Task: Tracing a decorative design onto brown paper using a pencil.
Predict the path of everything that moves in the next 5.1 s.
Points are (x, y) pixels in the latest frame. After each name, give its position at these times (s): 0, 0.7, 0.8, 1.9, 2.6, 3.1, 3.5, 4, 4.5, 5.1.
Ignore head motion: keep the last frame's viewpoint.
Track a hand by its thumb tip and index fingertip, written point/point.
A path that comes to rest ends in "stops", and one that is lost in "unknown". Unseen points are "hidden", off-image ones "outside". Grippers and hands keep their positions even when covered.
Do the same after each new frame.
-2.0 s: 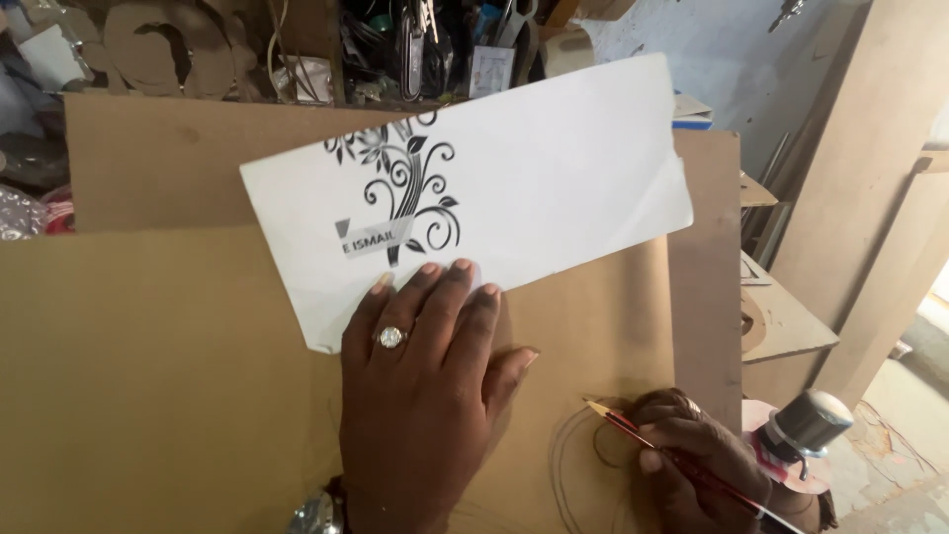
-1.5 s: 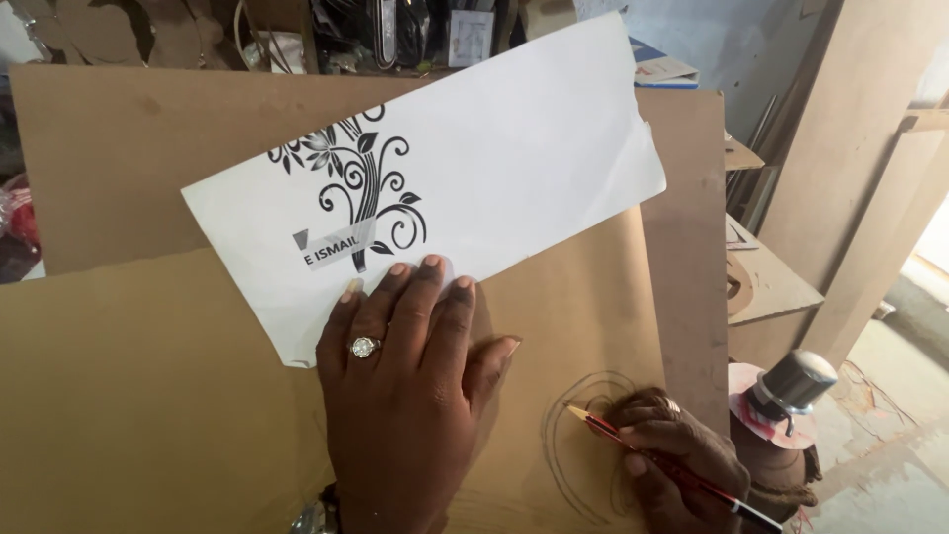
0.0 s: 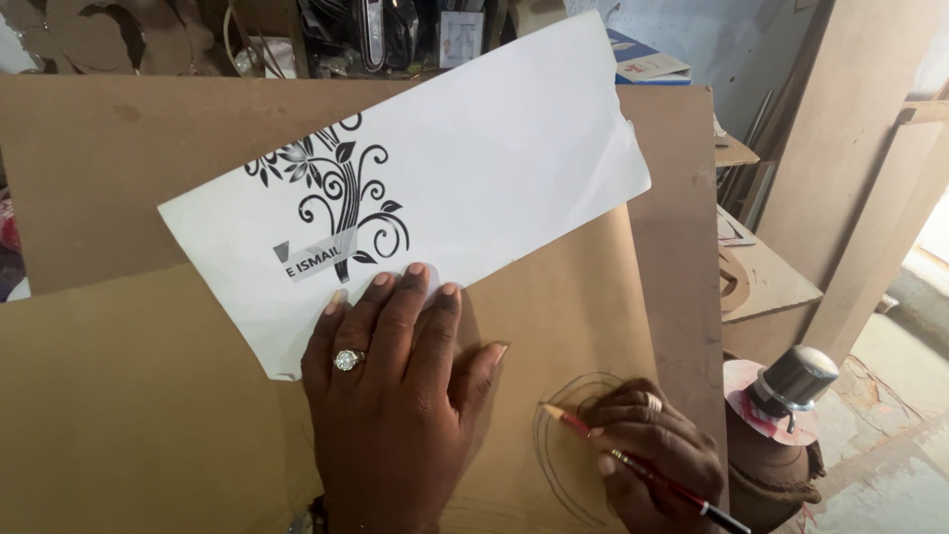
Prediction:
red pencil: (647, 470) (654, 453) (655, 450) (673, 446) (681, 445) (676, 443) (666, 442) (651, 445) (645, 461) (672, 444)
right hand: (603, 445)/(603, 424) (612, 432)/(613, 411) (615, 430)/(617, 410) (637, 417)/(641, 397) (651, 419)/(662, 399) (652, 417)/(661, 398) (638, 416)/(647, 398) (622, 417)/(626, 404) (603, 438)/(605, 422) (641, 418)/(647, 396)

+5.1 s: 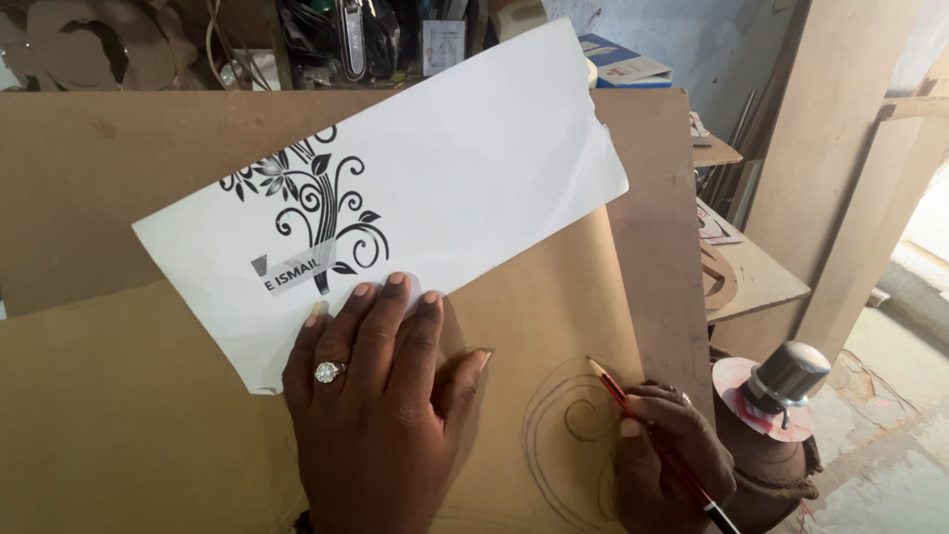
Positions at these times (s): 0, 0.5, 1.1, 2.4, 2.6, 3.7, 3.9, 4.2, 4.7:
red pencil: (663, 446) (666, 444) (633, 462) (633, 480) (633, 478) (633, 499) stops
white paper with black floral design: (394, 203) (394, 203) (394, 203) (394, 203) (397, 204) (412, 195) (394, 231) stops
large brown paper sheet: (301, 406) (301, 406) (301, 406) (301, 406) (304, 408) (274, 451) (272, 464) stops
left hand: (482, 354)/(426, 303) (482, 355)/(426, 303) (483, 355)/(424, 302) (481, 358)/(425, 305) (481, 356)/(425, 305) (488, 327)/(445, 264) (484, 345)/(441, 281) (482, 349)/(439, 285) (481, 351)/(438, 290)
right hand: (631, 422)/(637, 399) (640, 419)/(645, 399) (595, 441)/(595, 425) (589, 469)/(588, 451) (589, 472)/(589, 455) (598, 505)/(587, 489) (591, 499)/(582, 487) stops

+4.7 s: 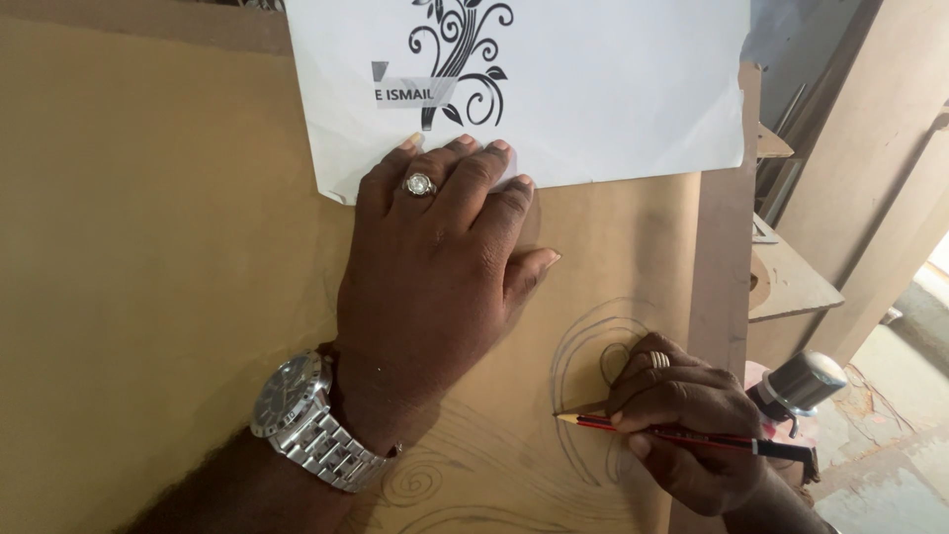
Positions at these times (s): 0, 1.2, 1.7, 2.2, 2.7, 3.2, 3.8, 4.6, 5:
red pencil: (684, 435) (681, 433) (679, 428) (679, 428) (673, 422) (669, 417) (665, 413) (674, 431) (672, 425)
right hand: (634, 438)/(625, 426) (629, 432)/(623, 422) (627, 427)/(622, 415) (632, 430)/(624, 418) (626, 424)/(622, 413) (623, 419)/(616, 406) (618, 409)/(614, 394) (625, 433)/(619, 424) (625, 432)/(620, 421)

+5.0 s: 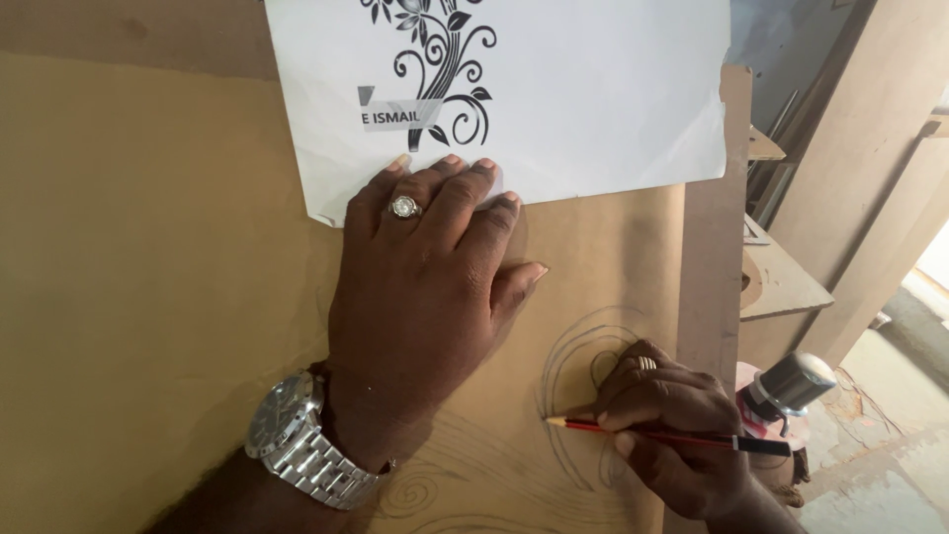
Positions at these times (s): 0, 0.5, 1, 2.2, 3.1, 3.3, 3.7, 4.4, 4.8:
red pencil: (666, 433) (667, 433) (662, 426) (660, 416) (658, 418) (661, 427) (658, 417) stops
right hand: (619, 440)/(614, 429) (616, 433)/(609, 422) (613, 422)/(607, 408) (604, 405)/(605, 390) (608, 412)/(606, 395) (615, 419)/(609, 405) (608, 410)/(606, 394) (607, 398)/(610, 384) (600, 397)/(606, 383)

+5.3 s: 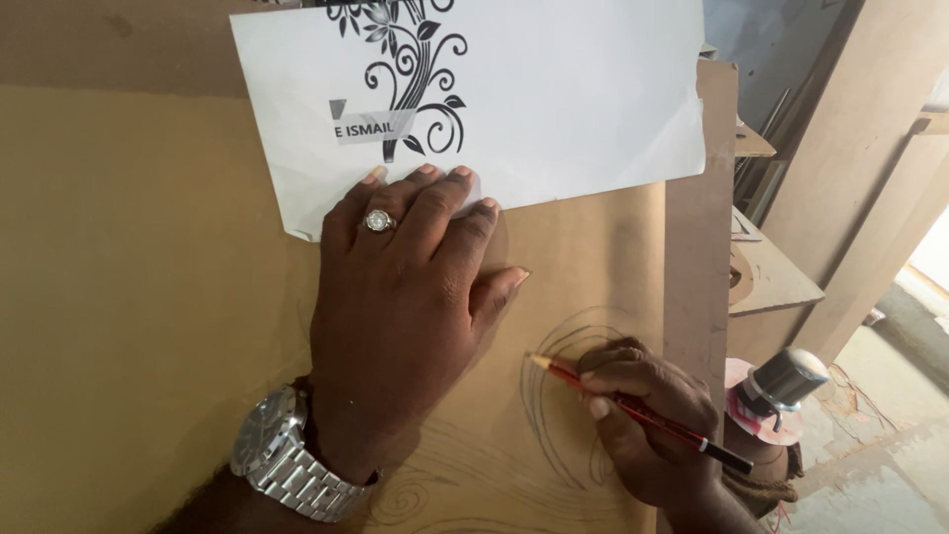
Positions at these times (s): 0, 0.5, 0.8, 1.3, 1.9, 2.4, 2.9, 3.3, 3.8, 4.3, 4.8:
red pencil: (639, 412) (640, 410) (642, 406) (638, 411) (641, 406) (648, 401) (652, 401) (648, 406) (685, 396) (684, 292) (660, 334)
white paper with black floral design: (473, 96) (473, 96) (473, 96) (473, 96) (473, 96) (473, 96) (473, 96) (473, 96) (482, 89) (419, 86) (419, 95)
large brown paper sheet: (305, 344) (305, 344) (305, 344) (305, 344) (305, 344) (305, 344) (305, 344) (305, 344) (315, 337) (349, 334) (351, 331)
left hand: (517, 281)/(483, 213) (517, 279)/(483, 213) (516, 281)/(481, 211) (516, 278)/(482, 209) (515, 277)/(484, 208) (517, 274)/(483, 210) (519, 276)/(484, 209) (521, 279)/(486, 210) (524, 274)/(489, 203) (508, 253)/(454, 200) (509, 251)/(457, 198)
right hand: (587, 390)/(592, 381) (590, 388)/(595, 378) (594, 384)/(595, 373) (592, 388)/(593, 377) (598, 375)/(601, 365) (605, 372)/(612, 358) (609, 371)/(616, 357) (612, 368)/(618, 356) (646, 364)/(659, 346) (652, 272)/(658, 249) (610, 317)/(617, 304)

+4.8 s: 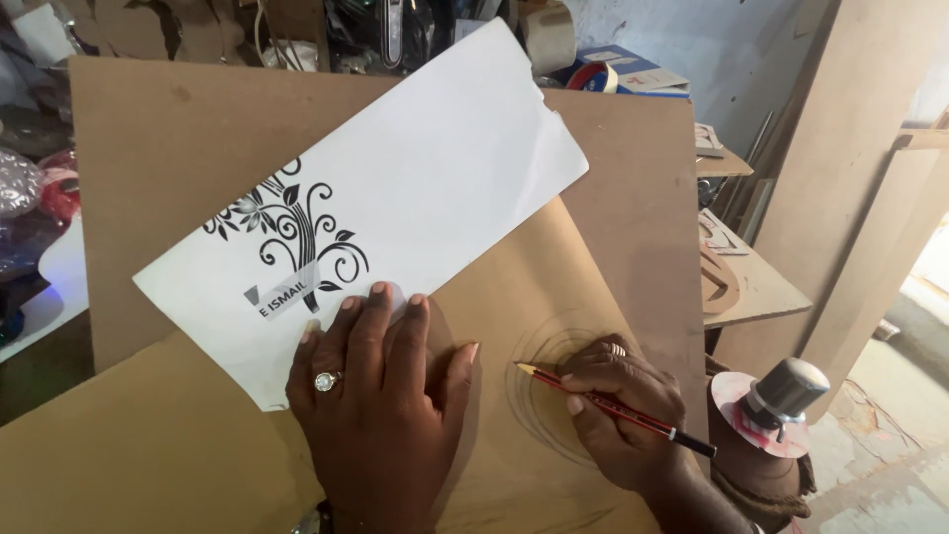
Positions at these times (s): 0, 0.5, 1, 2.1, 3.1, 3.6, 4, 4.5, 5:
red pencil: (614, 408) (611, 403) (609, 385) (611, 380) (610, 384) (613, 377) (621, 375) (619, 375) (631, 376)
right hand: (569, 393)/(572, 381) (566, 383)/(569, 373) (566, 364)/(569, 354) (570, 358)/(573, 348) (571, 355)/(574, 345) (580, 348)/(586, 337) (587, 344)/(592, 333) (587, 342)/(593, 332) (599, 342)/(606, 332)

